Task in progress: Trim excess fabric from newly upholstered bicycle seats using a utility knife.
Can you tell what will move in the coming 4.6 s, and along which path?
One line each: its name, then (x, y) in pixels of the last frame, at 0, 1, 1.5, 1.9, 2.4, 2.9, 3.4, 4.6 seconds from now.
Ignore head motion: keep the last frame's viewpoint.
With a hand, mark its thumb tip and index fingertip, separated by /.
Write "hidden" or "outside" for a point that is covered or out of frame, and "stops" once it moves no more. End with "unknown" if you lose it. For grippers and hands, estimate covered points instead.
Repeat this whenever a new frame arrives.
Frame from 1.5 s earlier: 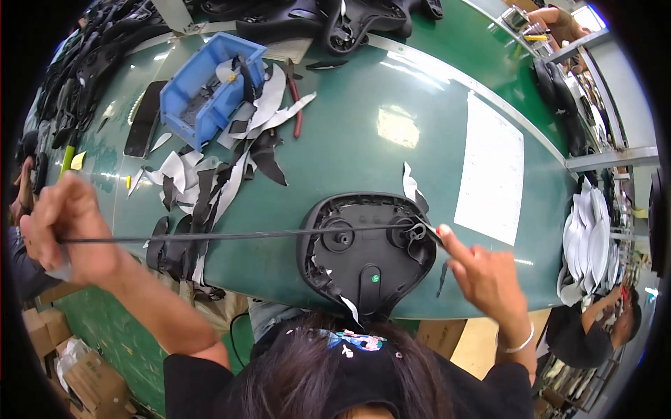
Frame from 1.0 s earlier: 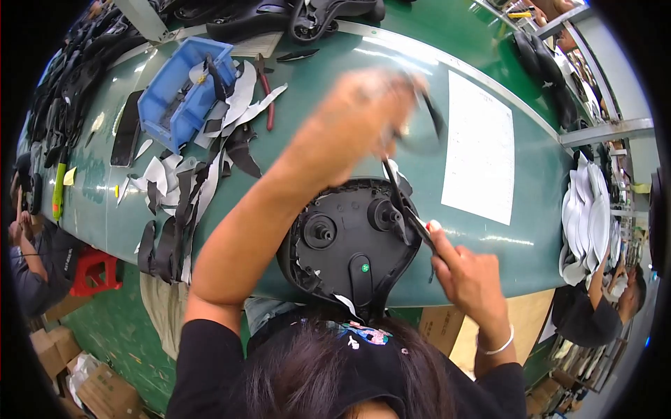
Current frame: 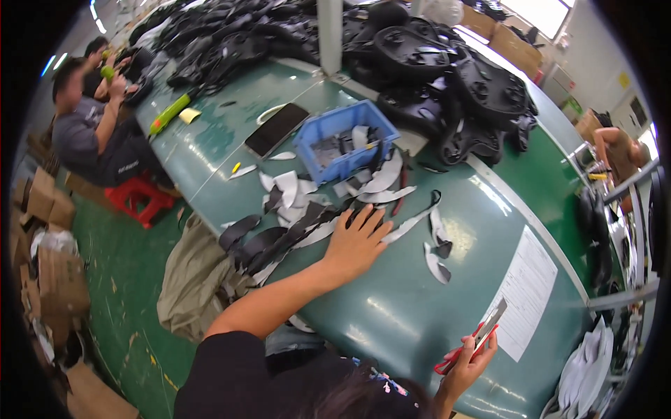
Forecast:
red utility knife: (474, 337) (308, 205) (359, 250) (370, 266) (363, 264) (315, 232) (355, 207) (566, 254)
red-handled pliers: (401, 189) (397, 182) (421, 258) (413, 274) (406, 269) (364, 201) (403, 176) (419, 194)
left hand: (381, 243)/(386, 224) (320, 200)/(317, 194) (370, 261)/(375, 252) (374, 282)/(369, 276) (371, 278)/(373, 271) (327, 233)/(334, 231) (355, 191)/(369, 189) (455, 241)/(452, 243)
right hand: (472, 339)/(490, 327) (383, 193)/(405, 188) (417, 275)/(422, 276) (407, 293)/(415, 284) (399, 287)/(412, 287) (361, 204)/(359, 217) (400, 195)/(413, 184) (566, 244)/(568, 239)

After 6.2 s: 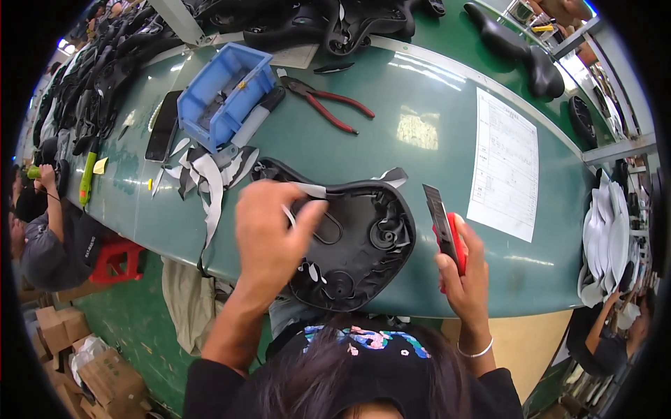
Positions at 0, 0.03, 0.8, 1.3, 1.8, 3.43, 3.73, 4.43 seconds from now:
red utility knife: (446, 233) (445, 232) (417, 279) (404, 224) (418, 243) (430, 298) (436, 251) (423, 265)
black fabric strip: hidden hidden (358, 211) (353, 217) hidden (343, 179) (306, 202) (274, 153)
left hand: (329, 213)/(301, 195) (349, 217)/(327, 199) (343, 175)/(334, 199) (328, 206)/(316, 222) (358, 193)/(350, 181) (173, 37)/(203, 58) (284, 129)/(264, 118) (350, 224)/(328, 229)
right hand: (436, 260)/(455, 218) (440, 258)/(459, 216) (413, 302)/(424, 266) (424, 256)/(408, 218) (420, 266)/(426, 226) (427, 323)/(439, 290) (402, 280)/(448, 230) (425, 290)/(427, 252)

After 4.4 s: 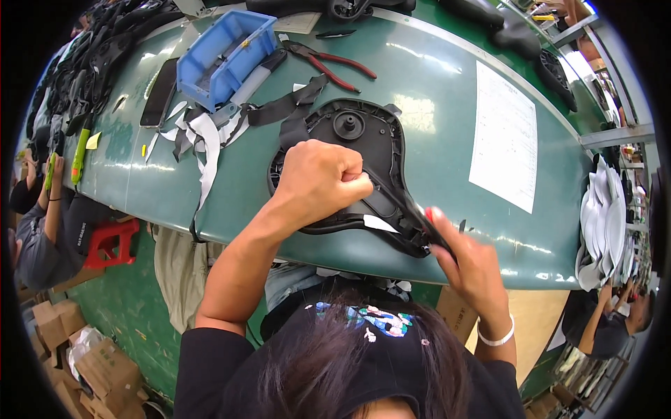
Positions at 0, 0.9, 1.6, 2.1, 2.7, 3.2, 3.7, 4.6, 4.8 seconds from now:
red utility knife: (431, 225) (408, 216) (460, 167) (499, 72) (499, 38) (471, 171) (426, 193) (437, 149) (461, 183)
black bicycle seat: (346, 173) (346, 173) (382, 172) hidden hidden hidden hidden hidden hidden
black bicycle seat: (477, 13) (477, 13) (477, 13) (477, 13) (484, 19) (366, 132) (351, 143) (363, 194) (363, 194)
left hand: (358, 177)/(335, 182) (379, 203)/(380, 196) (367, 134)/(358, 125) (431, 76)/(427, 79) (390, 74)/(380, 72) (358, 81)/(354, 83) (346, 94)/(338, 97) (403, 176)/(390, 174) (400, 186)/(378, 189)
right hand: (433, 253)/(436, 210) (435, 240)/(416, 211) (434, 180)/(445, 160) (483, 72)/(486, 68) (484, 37)/(486, 32) (453, 191)/(469, 153) (426, 222)/(422, 182) (426, 179)/(446, 134) (457, 204)/(468, 156)

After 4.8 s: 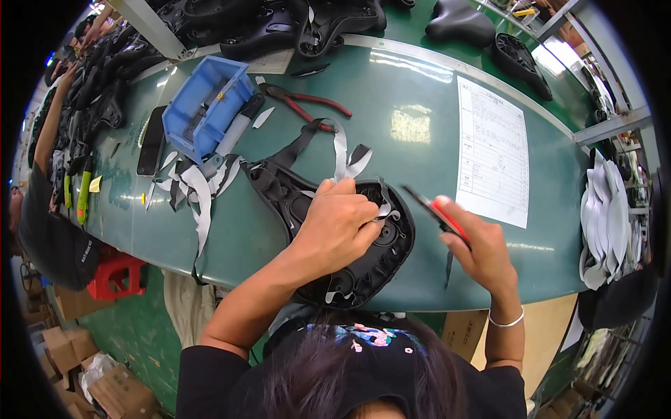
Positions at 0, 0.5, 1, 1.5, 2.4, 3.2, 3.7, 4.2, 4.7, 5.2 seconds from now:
red utility knife: (440, 216) (412, 262) (412, 235) (436, 219) (444, 277) (505, 78) (544, 140) (442, 191) (422, 191) (405, 273)
black bicycle seat: (459, 22) (459, 22) (459, 22) (459, 22) (459, 22) (452, 6) outside (365, 170) (334, 193) (319, 216)
black bicycle seat: (521, 65) (521, 65) (521, 65) (521, 65) (521, 65) (503, 54) (505, 114) (514, 138) stops
black fabric strip: (384, 212) (335, 197) (349, 158) (235, 213) (263, 63) hidden hidden hidden hidden hidden
left hand: (380, 224)/(359, 229) (316, 174)/(315, 183) (308, 100)/(329, 131) (67, 192)/(92, 241) (255, 102)/(249, 85) (425, 30)/(407, 7) (423, 21)/(403, 13) (284, 155)/(304, 159) (356, 140)/(342, 138) (314, 163)/(306, 168)
right hand: (439, 236)/(445, 189) (416, 285)/(425, 247) (424, 256)/(424, 218) (459, 247)/(442, 210) (414, 293)/(442, 255) (492, 69)/(498, 64) (536, 146)/(541, 143) (422, 205)/(429, 190) (430, 217)/(414, 178) (398, 293)/(418, 255)

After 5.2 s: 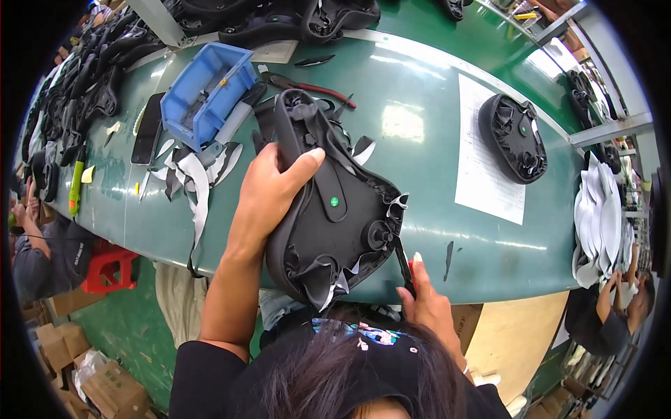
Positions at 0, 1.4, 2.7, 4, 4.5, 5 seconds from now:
red utility knife: (406, 268) (431, 233) (529, 212) (419, 241) (413, 199) (430, 238)
black bicycle seat: (330, 209) (338, 232) (342, 237) (359, 244) stops
black fabric strip: hidden hidden hidden (372, 172) (313, 186) (392, 166)
left hand: (321, 155)/(310, 161) (325, 127)/(335, 134) (337, 186)/(305, 158) (361, 142)/(355, 142) (200, 145)/(229, 163) (389, 84)/(381, 123)
right hand: (399, 288)/(419, 250) (433, 258)/(433, 220) (500, 225)/(510, 183) (433, 264)/(430, 225) (436, 226)/(415, 190) (438, 269)/(437, 227)

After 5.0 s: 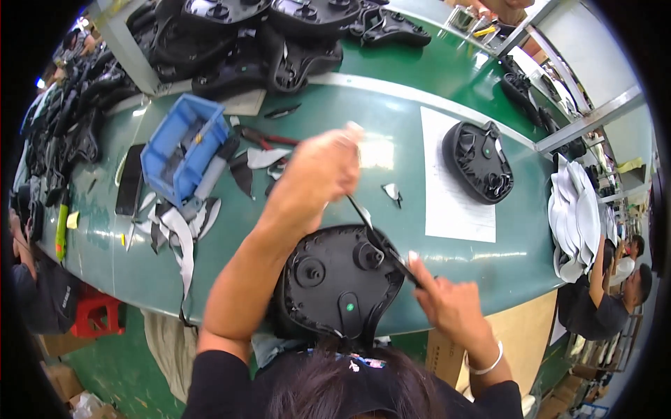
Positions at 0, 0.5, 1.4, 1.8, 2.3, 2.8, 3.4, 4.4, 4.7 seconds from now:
red utility knife: (407, 270) (493, 253) (432, 246) (385, 263) (373, 221) (420, 241) (386, 239) (396, 253) (374, 238)
black bicycle seat: (478, 160) (478, 160) (320, 233) (307, 240) (300, 274) (333, 283) stops
black fabric strip: hidden hidden hidden hidden hidden (349, 245) hidden (320, 236) (312, 186)
left hand: (353, 136)/(348, 174) (338, 210)/(335, 203) (312, 179)/(324, 176) (297, 198)/(300, 193) (260, 259)/(253, 234) (356, 237)/(333, 248) (357, 201)/(345, 183) (316, 233)/(299, 212) (323, 158)/(325, 176)
right hand: (418, 297)/(413, 260) (478, 252)/(484, 245) (416, 266)/(438, 226) (387, 286)/(388, 249) (365, 242)/(372, 203) (411, 263)/(422, 221) (395, 263)/(398, 226) (417, 272)/(409, 237) (403, 260)/(379, 227)

